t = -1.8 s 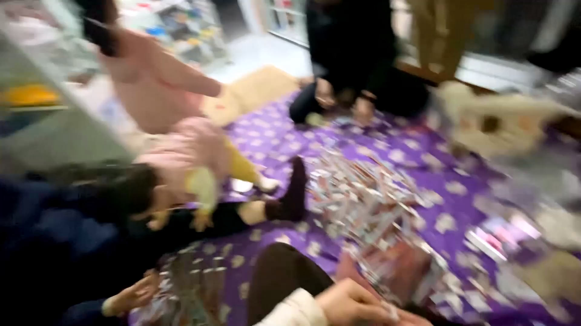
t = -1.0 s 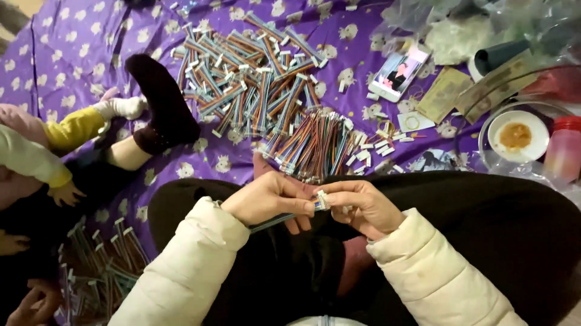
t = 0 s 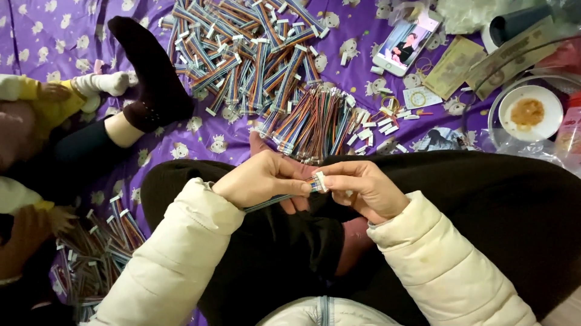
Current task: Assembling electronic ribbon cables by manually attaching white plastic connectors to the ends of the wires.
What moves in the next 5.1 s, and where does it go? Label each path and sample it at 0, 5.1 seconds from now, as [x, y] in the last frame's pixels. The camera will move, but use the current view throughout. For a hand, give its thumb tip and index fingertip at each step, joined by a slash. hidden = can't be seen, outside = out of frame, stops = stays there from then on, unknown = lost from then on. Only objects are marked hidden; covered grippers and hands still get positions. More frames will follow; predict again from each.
white plastic connector: [321, 182] [333, 169]
left hand: [309, 191]/[309, 195] [292, 208]/[300, 211]
right hand: [328, 183]/[320, 170] [341, 169]/[335, 169]

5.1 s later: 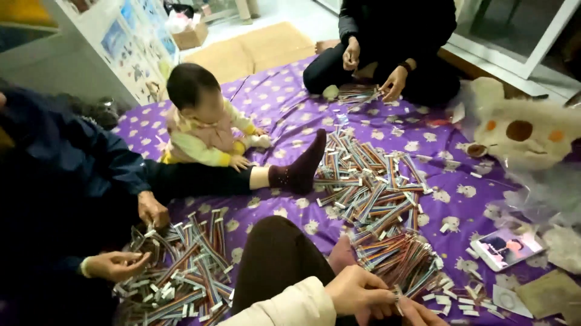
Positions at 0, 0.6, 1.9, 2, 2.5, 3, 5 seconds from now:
white plastic connector: [399, 301] [402, 307] [394, 312] [393, 312] [389, 311] [392, 307] hidden
left hand: [389, 297]/[389, 305] [390, 309]/[386, 313] [387, 313]/[382, 317] [387, 313]/[383, 317] [387, 312]/[386, 318] [393, 312]/[391, 318] [357, 277]/[352, 279]
right hand: [406, 306]/[399, 303] [407, 309]/[401, 292] [399, 316]/[397, 305] [398, 317]/[396, 306] [393, 317]/[392, 307] [393, 311]/[394, 304] [372, 249]/[366, 242]

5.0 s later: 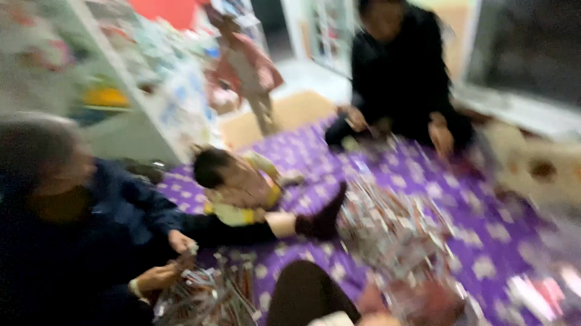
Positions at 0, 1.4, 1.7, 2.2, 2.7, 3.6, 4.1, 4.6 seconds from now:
multicolored ribbon cable: hidden outside outside outside [436, 316] outside outside outside
left hand: [391, 324]/outside outside outside outside outside outside outside outside
right hand: [406, 298]/[399, 290] outside outside outside outside outside outside outside

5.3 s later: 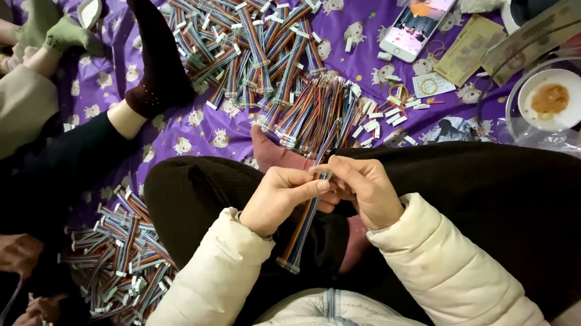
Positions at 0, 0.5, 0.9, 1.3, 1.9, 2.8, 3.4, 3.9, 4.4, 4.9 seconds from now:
multicolored ribbon cable: [304, 220] [305, 221] [280, 197] [281, 204] stops
white plastic connector: hidden hidden [332, 175] [319, 172] [309, 179] [326, 179] [326, 181] [325, 185] [323, 185] [320, 183]
white plastic connector: hidden hidden hidden [335, 178] [341, 183] [351, 192] [357, 193] hidden hidden hidden
left hand: [334, 181]/[334, 192] [333, 188]/[332, 194] [293, 160]/[305, 159] [305, 180]/[318, 184] [302, 181]/[312, 186] [313, 191]/[313, 195] stops
right hand: [330, 155]/[317, 173] [324, 162]/[319, 179] [336, 171]/[321, 149] [323, 185]/[306, 163] [318, 181]/[319, 183] [333, 177]/[322, 166] [331, 180]/[320, 166] [330, 186]/[321, 171] [329, 187]/[323, 174] [323, 186]/[319, 175]

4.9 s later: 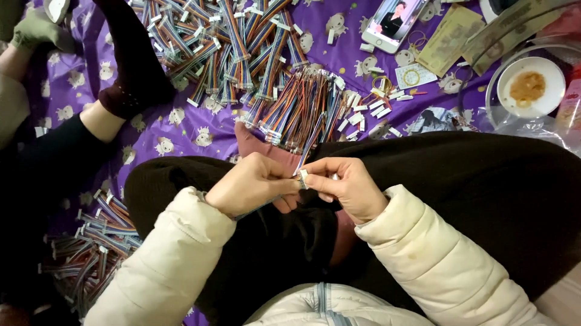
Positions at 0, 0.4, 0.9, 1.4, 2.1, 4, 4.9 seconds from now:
multicolored ribbon cable: [261, 201] [260, 204] [263, 200] [280, 179] [262, 21] hidden hidden
multicolored ribbon cable: hidden hidden hidden hidden [303, 129] [268, 188] [307, 202]
left hand: [297, 187]/[297, 194] [290, 189]/[295, 194] [294, 187]/[299, 196] [292, 185]/[291, 196] [304, 158]/[294, 153] [274, 161]/[280, 168] [327, 174]/[328, 175]
right hand: [306, 182]/[302, 170] [307, 182]/[304, 172] [303, 180]/[301, 173] [301, 175]/[299, 169] [337, 139]/[331, 139] [308, 126]/[299, 137] [328, 154]/[322, 157]

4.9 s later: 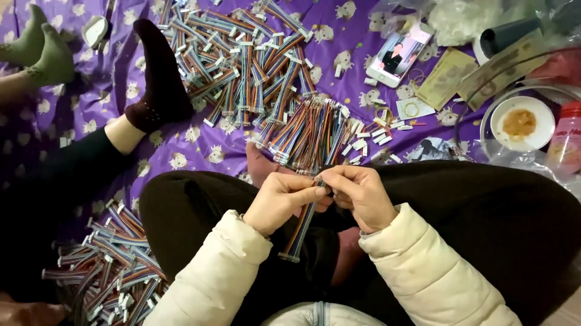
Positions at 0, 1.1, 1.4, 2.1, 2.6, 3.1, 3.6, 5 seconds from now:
multicolored ribbon cable: [303, 220] [301, 220] [302, 222] [298, 227] [297, 223] [297, 221] [296, 225] [279, 213]
left hand: [323, 194]/[324, 195] [324, 193]/[324, 194] [322, 194]/[322, 197] [323, 196]/[321, 201] [321, 193]/[323, 196] [323, 195]/[323, 199] [325, 198]/[322, 206] [305, 187]/[309, 184]
right hand: [326, 175]/[320, 178] [324, 169]/[318, 180] [323, 172]/[320, 181] [316, 176]/[315, 185] [322, 176]/[319, 186] [322, 179]/[319, 183] [313, 182]/[312, 189] [327, 186]/[314, 155]

